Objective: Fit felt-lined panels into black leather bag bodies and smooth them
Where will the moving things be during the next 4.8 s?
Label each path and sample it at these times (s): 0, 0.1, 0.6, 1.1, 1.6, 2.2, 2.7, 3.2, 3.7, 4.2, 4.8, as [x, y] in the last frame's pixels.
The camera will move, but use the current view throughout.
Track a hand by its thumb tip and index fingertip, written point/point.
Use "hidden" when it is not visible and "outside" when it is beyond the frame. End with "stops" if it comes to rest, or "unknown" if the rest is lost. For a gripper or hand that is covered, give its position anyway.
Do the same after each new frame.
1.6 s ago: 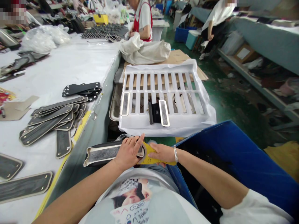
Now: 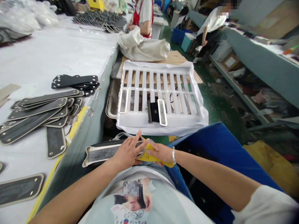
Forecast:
black leather bag body: [111, 153] [108, 153] [111, 154] [110, 154] [111, 156] [114, 155] [115, 154] [118, 156] [114, 158] [113, 154] [116, 150]
yellow forked smoothing tool: [153, 154] [152, 154] [166, 137] [151, 131] [137, 126] [115, 141] [103, 141] [101, 141] [107, 147] [139, 173] [107, 195]
left hand: [139, 161]/[148, 140] [136, 166]/[144, 138] [140, 162]/[141, 139] [141, 161]/[142, 141] [133, 162]/[130, 140] [69, 155]/[91, 144] [69, 155]/[91, 145] [79, 150]/[88, 148] [81, 150]/[92, 145] [92, 170]/[87, 147] [92, 156]/[91, 154]
right hand: [147, 153]/[147, 152] [145, 151]/[147, 151] [159, 134]/[159, 132] unknown

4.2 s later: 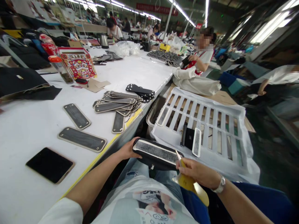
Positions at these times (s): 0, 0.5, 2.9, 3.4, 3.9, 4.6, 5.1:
yellow forked smoothing tool: [188, 180] [153, 183] [134, 154] [133, 154] [134, 153] [133, 159] [163, 151]
left hand: [139, 158]/[140, 138] [137, 147]/[137, 145] unknown
right hand: [176, 166]/[178, 170] [153, 182]/[152, 187] [133, 149]/[128, 155] [132, 149]/[128, 155] [133, 149]/[129, 153] [131, 153]/[130, 156] [153, 149]/[153, 149]

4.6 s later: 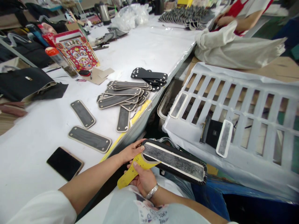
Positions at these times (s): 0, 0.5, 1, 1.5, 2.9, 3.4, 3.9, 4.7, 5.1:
black leather bag body: [174, 162] [162, 157] [173, 166] [169, 163] [166, 166] [168, 167] [171, 163] [164, 167] [160, 158]
yellow forked smoothing tool: [136, 168] [173, 167] [149, 146] hidden [146, 127] [155, 133] [133, 151] [63, 191] [11, 221]
left hand: [146, 147]/[147, 140] [135, 148]/[142, 142] [138, 157]/[139, 142] [138, 155]/[140, 143] [139, 149]/[140, 146] [140, 148]/[141, 146] [141, 156]/[143, 147] unknown
right hand: [133, 163]/[133, 163] [159, 165]/[159, 162] [138, 144]/[137, 144] unknown

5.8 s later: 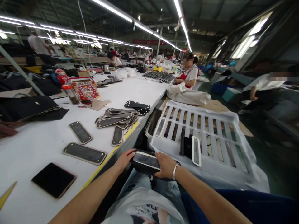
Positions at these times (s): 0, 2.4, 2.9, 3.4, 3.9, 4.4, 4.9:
black leather bag body: [149, 164] hidden hidden [155, 162] stops
felt-lined black panel with studs: [80, 133] hidden [81, 122] [112, 118] [126, 153] [151, 175] hidden

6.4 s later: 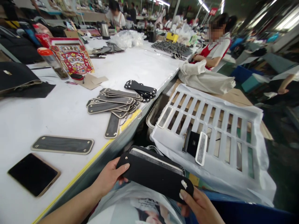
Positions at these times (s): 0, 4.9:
felt-lined black panel with studs: [154, 176] [164, 170]
right hand: [181, 189]/[181, 199] [187, 179]/[190, 190]

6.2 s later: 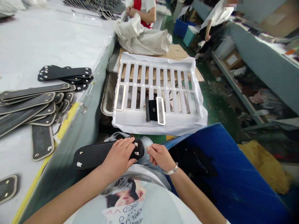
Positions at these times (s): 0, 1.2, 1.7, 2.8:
black leather bag body: [111, 142] [109, 142] [109, 143] [104, 158]
felt-lined black panel with studs: [107, 154] [107, 153] [107, 154] [100, 153]
left hand: [134, 158]/[136, 148] [135, 157]/[136, 147] [135, 156]/[136, 147] [68, 157]/[69, 164]
right hand: [147, 148]/[149, 155] [140, 145]/[146, 151] [140, 147]/[145, 152] [86, 167]/[82, 145]

